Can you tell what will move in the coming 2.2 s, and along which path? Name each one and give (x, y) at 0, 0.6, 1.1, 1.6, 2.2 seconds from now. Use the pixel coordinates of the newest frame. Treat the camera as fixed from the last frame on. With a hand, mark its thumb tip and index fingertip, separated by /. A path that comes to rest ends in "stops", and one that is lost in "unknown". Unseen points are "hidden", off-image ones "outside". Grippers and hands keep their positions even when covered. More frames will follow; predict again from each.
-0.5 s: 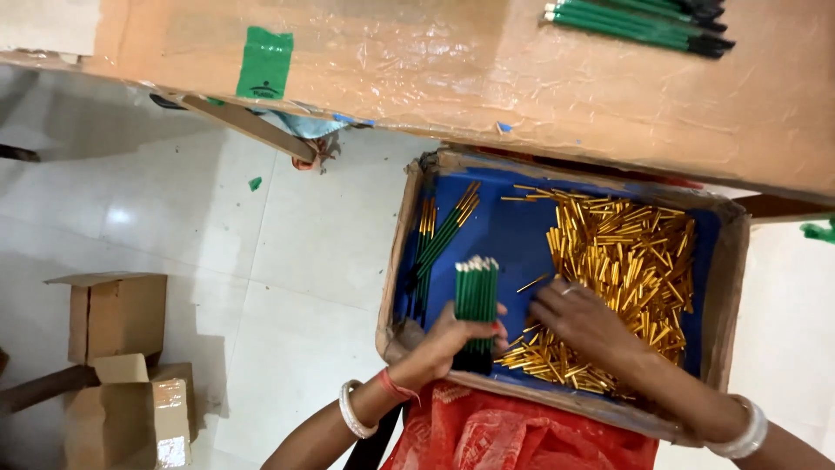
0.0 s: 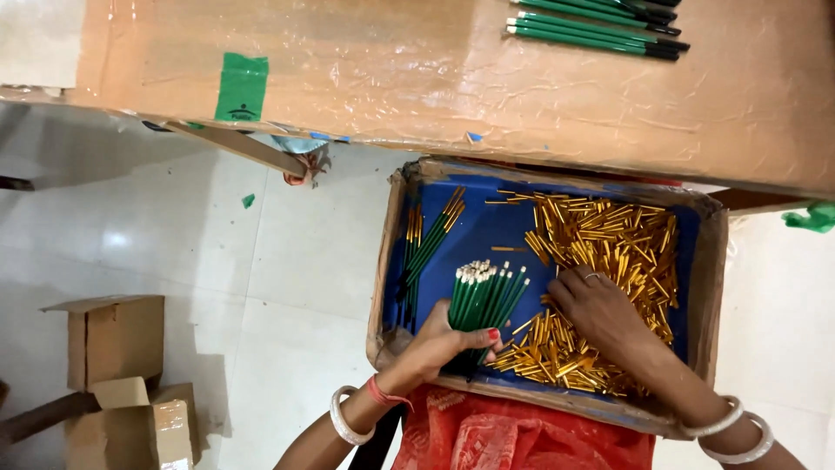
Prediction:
bundle of green brush handles: (479, 313) (481, 322) (481, 320) (463, 311) (460, 312)
green brush handle: hidden (509, 343) (510, 344) (483, 304) (452, 259)
gold metal ferrule: hidden (569, 286) (563, 292) (525, 263) (484, 232)
gold metal ferrule: hidden hidden hidden (527, 285) (558, 275)
left hand: (497, 334)/(495, 322) (506, 345)/(507, 328) (504, 345)/(508, 330) (447, 324)/(465, 304) (490, 330)/(486, 324)
right hand: (554, 305)/(557, 285) (583, 280)/(578, 270) (577, 283)/(573, 272) (543, 287)/(534, 275) (568, 267)/(562, 257)

